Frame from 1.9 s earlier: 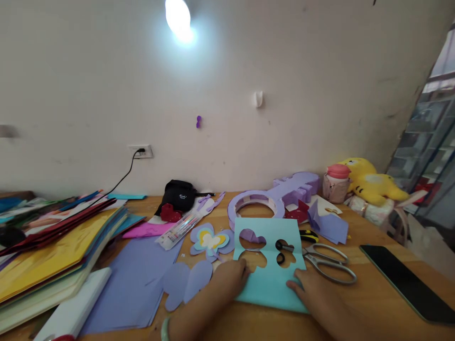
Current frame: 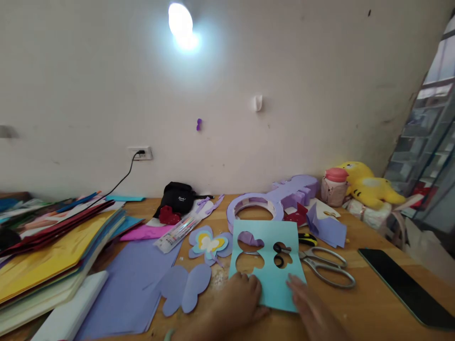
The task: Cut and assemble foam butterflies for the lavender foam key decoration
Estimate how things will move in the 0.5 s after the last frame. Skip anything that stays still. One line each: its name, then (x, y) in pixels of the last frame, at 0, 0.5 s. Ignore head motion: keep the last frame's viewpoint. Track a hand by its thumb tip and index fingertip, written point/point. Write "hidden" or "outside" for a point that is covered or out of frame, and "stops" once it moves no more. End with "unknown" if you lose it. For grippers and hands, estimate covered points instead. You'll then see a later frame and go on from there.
teal sheet with cut-out holes: (267, 262) (201, 216)
small black-handled scissors: (278, 253) (265, 255)
left hand: (262, 308)/(255, 294) (212, 227)/(215, 242)
right hand: (292, 296)/(282, 280) (279, 256)/(267, 252)

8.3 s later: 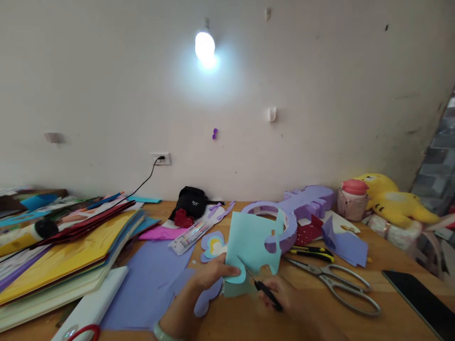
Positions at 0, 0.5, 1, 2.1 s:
teal sheet with cut-out holes: (252, 246) (257, 249) (266, 247) (256, 240)
left hand: (243, 274)/(240, 271) (245, 278)/(242, 274) (242, 250)/(231, 265) (251, 260)/(239, 276)
right hand: (252, 291)/(262, 302) (252, 291)/(259, 304) (260, 274)/(260, 293) (264, 274)/(263, 296)

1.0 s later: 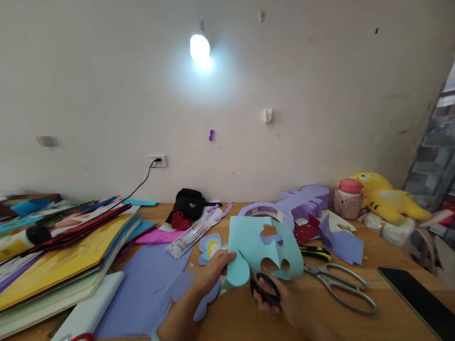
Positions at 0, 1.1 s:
teal sheet with cut-out holes: (263, 247) (253, 241)
left hand: (239, 251)/(229, 267) (248, 261)/(237, 277)

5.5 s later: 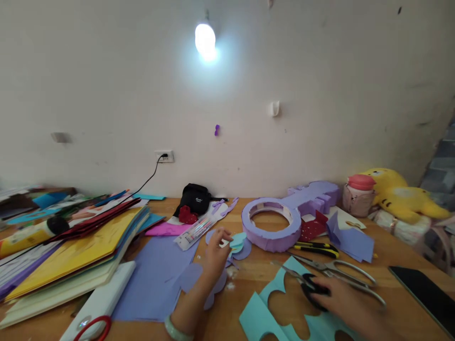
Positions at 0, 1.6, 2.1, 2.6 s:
small black-handled scissors: (306, 283) (303, 270) stops
teal butterfly cutout: (237, 243) (259, 262) (209, 282) (205, 285)
left hand: (232, 244)/(230, 245) (259, 261)/(252, 247) (207, 279)/(199, 266) (197, 282)/(196, 264)
right hand: (312, 294)/(306, 293) (263, 259)/(266, 269) (263, 259)/(266, 269) (262, 265)/(267, 275)

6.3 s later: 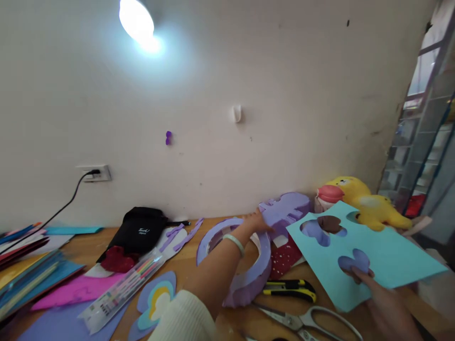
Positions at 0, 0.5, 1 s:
teal sheet with cut-out holes: (355, 251) (361, 240) hidden
lavender foam key: (262, 232) (245, 194) (213, 172)
left hand: (274, 231)/(262, 210) (250, 188)/(239, 176) (211, 173)/(195, 165)
right hand: (348, 265)/(357, 264) (351, 253)/(360, 257) unknown

